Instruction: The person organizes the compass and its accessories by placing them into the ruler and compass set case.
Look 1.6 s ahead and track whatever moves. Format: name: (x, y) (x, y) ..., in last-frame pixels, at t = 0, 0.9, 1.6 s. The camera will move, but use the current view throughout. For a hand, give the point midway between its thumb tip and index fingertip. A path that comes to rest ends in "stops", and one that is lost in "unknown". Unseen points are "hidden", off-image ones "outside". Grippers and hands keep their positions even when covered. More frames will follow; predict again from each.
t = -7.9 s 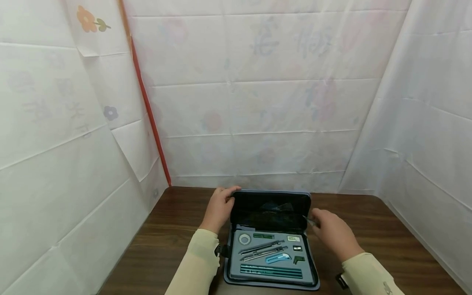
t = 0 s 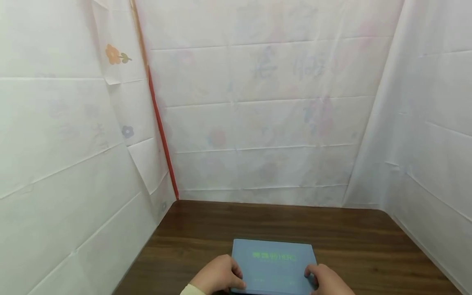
left hand: (237, 286) (242, 275) unknown

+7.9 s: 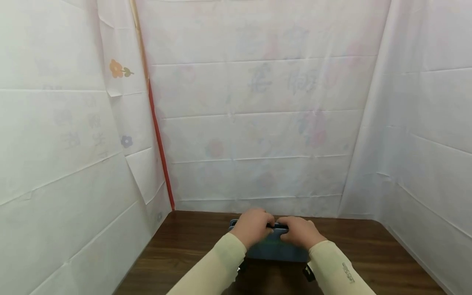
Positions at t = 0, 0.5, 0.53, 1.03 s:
left hand: (267, 233) (260, 223) (259, 223) (241, 218)

